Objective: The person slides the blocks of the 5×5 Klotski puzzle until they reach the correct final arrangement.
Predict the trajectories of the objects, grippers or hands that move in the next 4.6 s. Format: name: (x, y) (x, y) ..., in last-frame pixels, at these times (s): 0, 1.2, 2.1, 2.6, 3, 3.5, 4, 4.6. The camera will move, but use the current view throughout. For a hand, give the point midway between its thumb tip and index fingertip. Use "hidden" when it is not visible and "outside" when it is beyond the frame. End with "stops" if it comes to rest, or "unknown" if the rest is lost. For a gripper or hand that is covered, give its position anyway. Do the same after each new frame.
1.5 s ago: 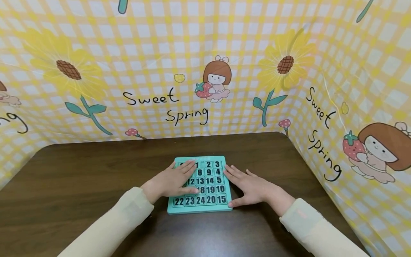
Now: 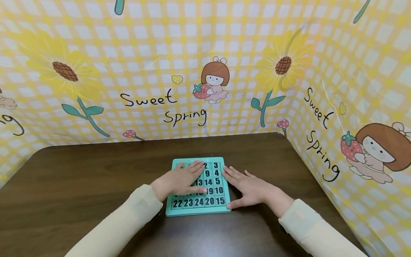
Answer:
teal tile number 3: (215, 166) hidden hidden (207, 166) stops

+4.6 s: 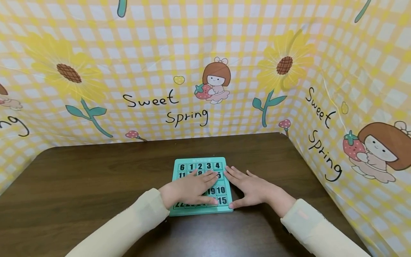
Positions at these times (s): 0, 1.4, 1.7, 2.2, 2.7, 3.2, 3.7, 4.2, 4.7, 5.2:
teal tile number 10: (221, 190) (221, 188) (220, 184) stops
teal tile number 15: (222, 201) (222, 201) (222, 201) (222, 201) (222, 200) (222, 197) (221, 190) stops
teal tile number 20: (212, 202) (212, 202) (212, 202) (212, 202) (212, 202) (212, 202) (212, 202) (212, 201) (214, 201) (221, 200)
left hand: (212, 187) (212, 205) (211, 199) unknown

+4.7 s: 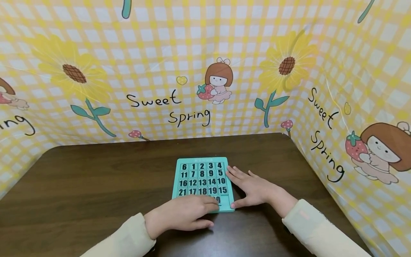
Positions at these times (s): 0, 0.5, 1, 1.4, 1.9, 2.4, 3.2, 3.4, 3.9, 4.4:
teal tile number 24: hidden hidden (203, 201) (203, 201) (211, 200) stops
left hand: (210, 215) (217, 215) (195, 212) (194, 213) (200, 213) (196, 212) (185, 217) (188, 217) (194, 216) (169, 215)

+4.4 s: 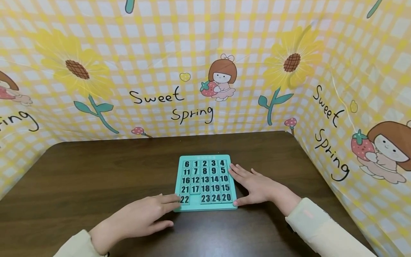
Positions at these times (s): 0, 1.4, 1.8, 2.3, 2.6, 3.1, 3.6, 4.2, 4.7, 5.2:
teal tile number 21: (185, 189) (185, 189) (185, 189) (184, 196) (185, 199) stops
teal tile number 16: (186, 181) (186, 181) (186, 181) (186, 181) (186, 181) (186, 180) (186, 181) (185, 190) stops
left hand: (172, 212) (179, 206) (176, 201) (175, 208) (175, 211) (176, 196) (176, 196) (175, 202) (176, 188) (176, 186)

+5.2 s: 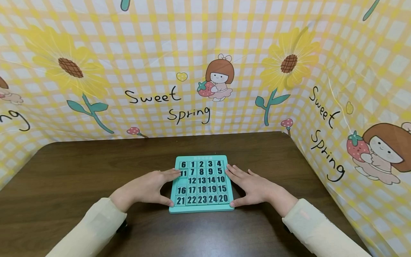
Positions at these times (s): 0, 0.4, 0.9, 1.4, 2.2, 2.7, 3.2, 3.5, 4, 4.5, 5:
teal tile number 1: (193, 164) (193, 164) (193, 164) (193, 164) (193, 164) (193, 164) (192, 165) (192, 165) (192, 165) (192, 165) (184, 166)
teal tile number 11: (183, 173) (183, 180) stops
teal tile number 6: (183, 164) (183, 164) (183, 164) (183, 164) (183, 172) stops
left hand: (172, 187) (171, 192) (170, 185) (173, 176) (173, 184) (173, 189) (185, 173) (186, 171) (182, 178) (185, 174) (178, 175)

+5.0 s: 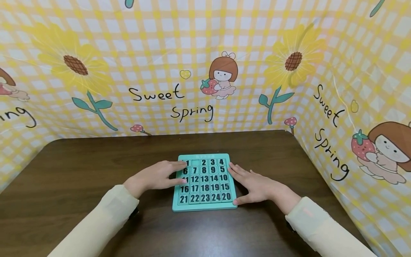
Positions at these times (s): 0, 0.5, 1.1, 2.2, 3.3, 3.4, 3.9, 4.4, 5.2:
teal tile number 2: (204, 163) (204, 163) (200, 163) hidden hidden hidden hidden hidden (195, 162)
teal tile number 3: (213, 162) (213, 162) (213, 162) (212, 162) (204, 162) hidden hidden hidden (204, 163)
left hand: (181, 173) (189, 171) (193, 171) (203, 172) (202, 171) (206, 172) (214, 172) (206, 173) (214, 181)

